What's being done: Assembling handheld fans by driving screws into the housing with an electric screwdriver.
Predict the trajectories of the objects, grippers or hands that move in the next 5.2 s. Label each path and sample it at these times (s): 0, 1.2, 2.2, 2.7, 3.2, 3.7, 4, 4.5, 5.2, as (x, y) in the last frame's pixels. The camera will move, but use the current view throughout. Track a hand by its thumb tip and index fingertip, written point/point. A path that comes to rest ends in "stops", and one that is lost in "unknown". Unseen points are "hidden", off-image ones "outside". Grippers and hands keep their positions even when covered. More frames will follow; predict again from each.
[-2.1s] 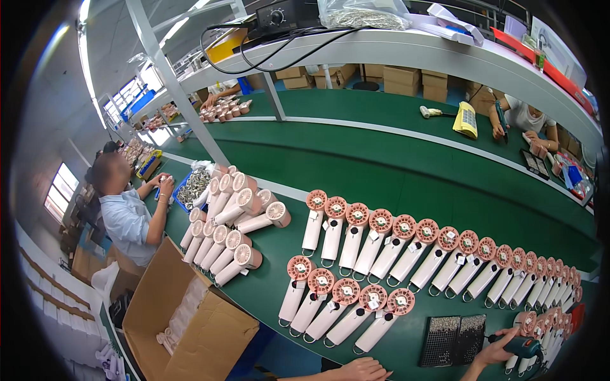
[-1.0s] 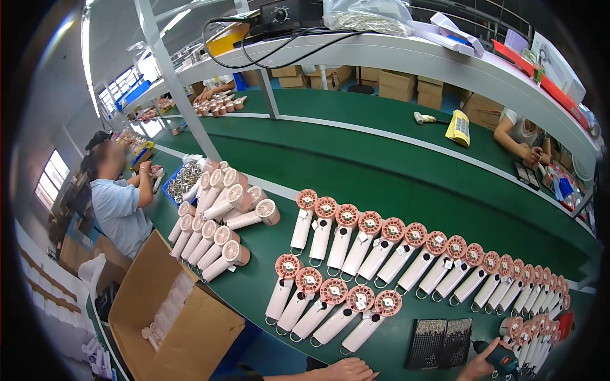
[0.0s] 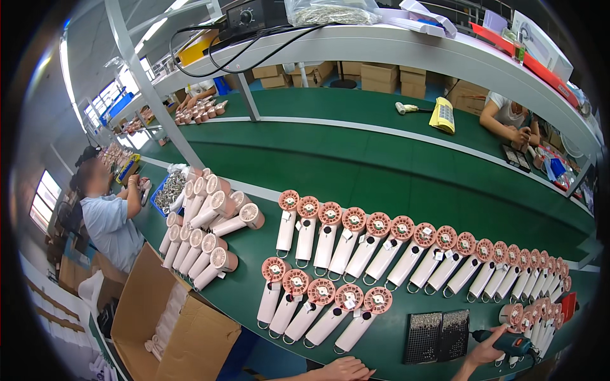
teal electric screwdriver: (510, 344) (505, 343) (509, 337) (509, 332) (510, 330) (510, 332) (512, 334) (514, 329) (518, 325)
right hand: (503, 327)/(502, 329) (497, 327)/(501, 326) (498, 323)/(502, 321) (498, 318)/(497, 320) (498, 318)/(498, 318) (500, 319)/(496, 321) (506, 321)/(504, 319) (506, 317)/(502, 316) (508, 312)/(526, 305)

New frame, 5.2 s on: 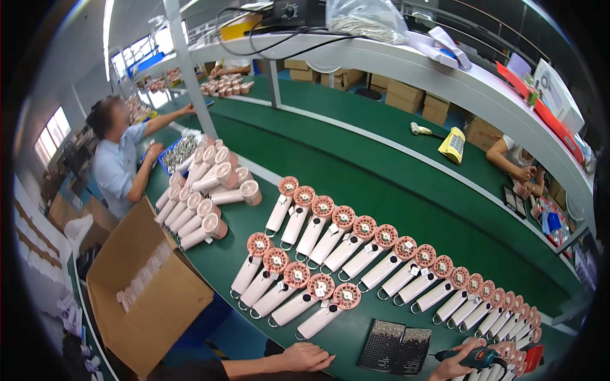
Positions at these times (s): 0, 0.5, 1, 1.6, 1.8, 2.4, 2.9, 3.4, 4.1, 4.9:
teal electric screwdriver: (477, 358) (479, 352) (467, 363) outside outside (434, 379) outside outside outside outside
white and pink handheld fan: (202, 233) (202, 233) (202, 233) (207, 232) (281, 302) (349, 343) (351, 344) (353, 342) (354, 342) (334, 352)
left hand: (331, 356)/(316, 358) (333, 361)/(314, 363) (225, 244)/(219, 244) (214, 254)/(202, 244) (284, 332)/(279, 302) (347, 366)/(347, 348) (348, 366)/(351, 351) (350, 364)/(352, 349) (350, 364)/(352, 348) (319, 366)/(324, 347)
right hand: (469, 343)/(489, 341) (475, 337)/(475, 341) (472, 347)/(471, 346) (487, 361)/(488, 361) (483, 375)/(484, 368) (424, 361)/(433, 358) (424, 370)/(430, 367) outside outside (422, 374)/(429, 370)

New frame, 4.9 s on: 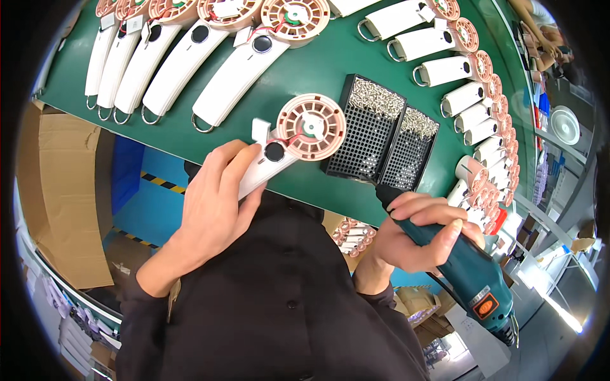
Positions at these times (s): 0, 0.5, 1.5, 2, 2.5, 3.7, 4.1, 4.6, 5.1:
teal electric screwdriver: (459, 265) (462, 257) (436, 299) (416, 312) (471, 256) (416, 298) (391, 273) (491, 263) (482, 246)
left hand: (256, 184)/(256, 144) (253, 187)/(294, 155) (252, 197)/(303, 165) (254, 193)/(303, 162) (254, 189)/(296, 159) (254, 198)/(296, 165) (257, 197)/(296, 166) (247, 191)/(295, 164) (243, 193)/(285, 162)
right hand: (459, 230)/(467, 223) (457, 217)/(460, 214) (421, 276)/(439, 241) (382, 272)/(407, 243) (465, 209)/(477, 206) (435, 298)/(465, 229) (359, 202)/(383, 174) (497, 235)/(509, 219) (482, 212)/(487, 209)

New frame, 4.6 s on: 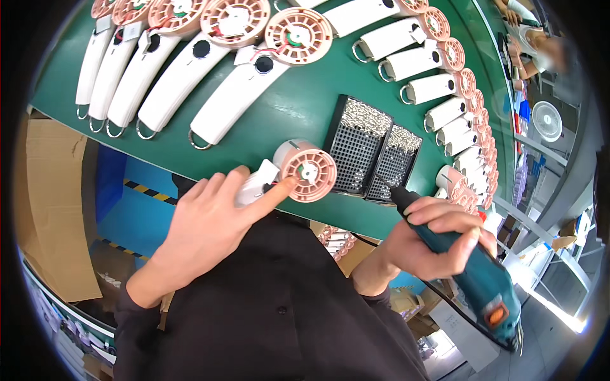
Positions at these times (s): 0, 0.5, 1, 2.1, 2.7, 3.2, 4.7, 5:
teal electric screwdriver: (469, 267) (461, 251) (456, 248) (441, 263) (439, 325) (443, 268) (422, 299) (425, 291)
white and pink handheld fan: (276, 179) (272, 175) (271, 176) (278, 178) (271, 182) (263, 168) (436, 182) (446, 190)
left hand: (242, 205)/(290, 180) (238, 206)/(280, 177) (237, 207)/(281, 176) (243, 206)/(292, 179) (248, 206)/(246, 170) (229, 171)/(264, 180) (416, 208)/(434, 185) (441, 240)/(448, 229)
right hand: (474, 243)/(485, 229) (461, 221)/(466, 218) (450, 214)/(456, 214) (430, 230)/(435, 209) (439, 365)/(475, 320) (449, 241)/(449, 242) (430, 277)/(435, 275) (434, 272)/(435, 267)

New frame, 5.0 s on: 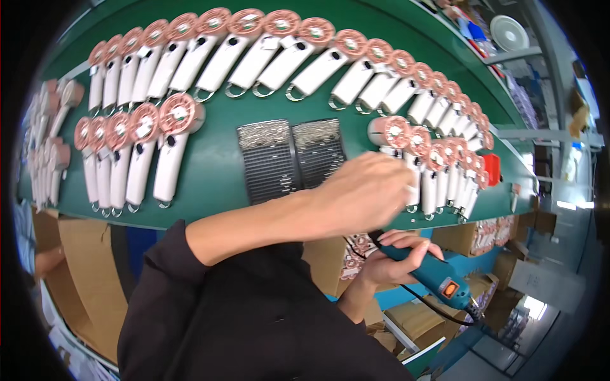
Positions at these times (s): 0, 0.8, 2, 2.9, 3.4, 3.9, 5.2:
teal electric screwdriver: (427, 270) (445, 224) (419, 222) (431, 207) (431, 200) (409, 192) (347, 202)
white and pink handheld fan: (55, 171) (55, 171) (55, 171) (55, 171) (58, 168) (64, 178) (226, 167)
left hand: (405, 203)/(409, 188) (226, 174)/(230, 143) (267, 189)/(274, 158) (282, 187)/(277, 157) (61, 185)/(50, 173) (75, 192)/(66, 190) (233, 201)/(228, 173)
right hand: (426, 243)/(429, 238) (437, 187)/(443, 189) (407, 188)/(413, 189) (418, 180)/(420, 180) (422, 176)/(416, 178) (422, 187)/(438, 191) (326, 171)/(342, 160)

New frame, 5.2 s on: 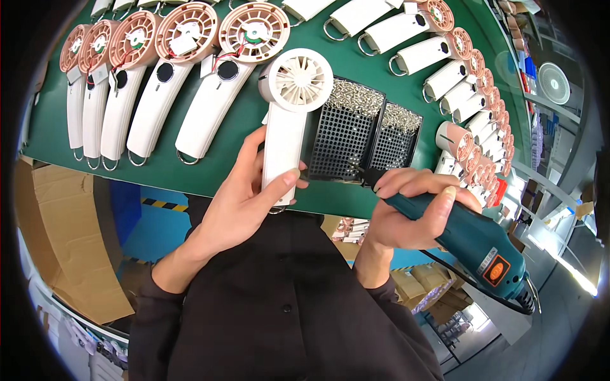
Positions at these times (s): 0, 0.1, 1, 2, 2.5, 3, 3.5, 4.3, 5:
teal electric screwdriver: (459, 233) (459, 234) (453, 234) (402, 325) (359, 325) (349, 338) (447, 264) (438, 299) (374, 309)
white and pink handheld fan: (288, 124) (287, 123) (288, 123) (290, 121) (292, 124) (286, 121) (260, 168) (269, 179) (274, 178)
left hand: (292, 173)/(282, 129) (292, 173)/(282, 129) (291, 175)/(281, 128) (293, 174)/(283, 126) (294, 174)/(284, 128) (290, 172)/(282, 128) (246, 200)/(233, 166) (241, 212)/(280, 181) (247, 213)/(281, 179)
right hand: (451, 197)/(459, 186) (449, 196)/(456, 184) (449, 194)/(456, 190) (382, 331)/(421, 287) (342, 323)/(373, 293) (308, 329)/(355, 308) (445, 231)/(458, 214) (461, 316)/(478, 275) (358, 291)/(377, 255)

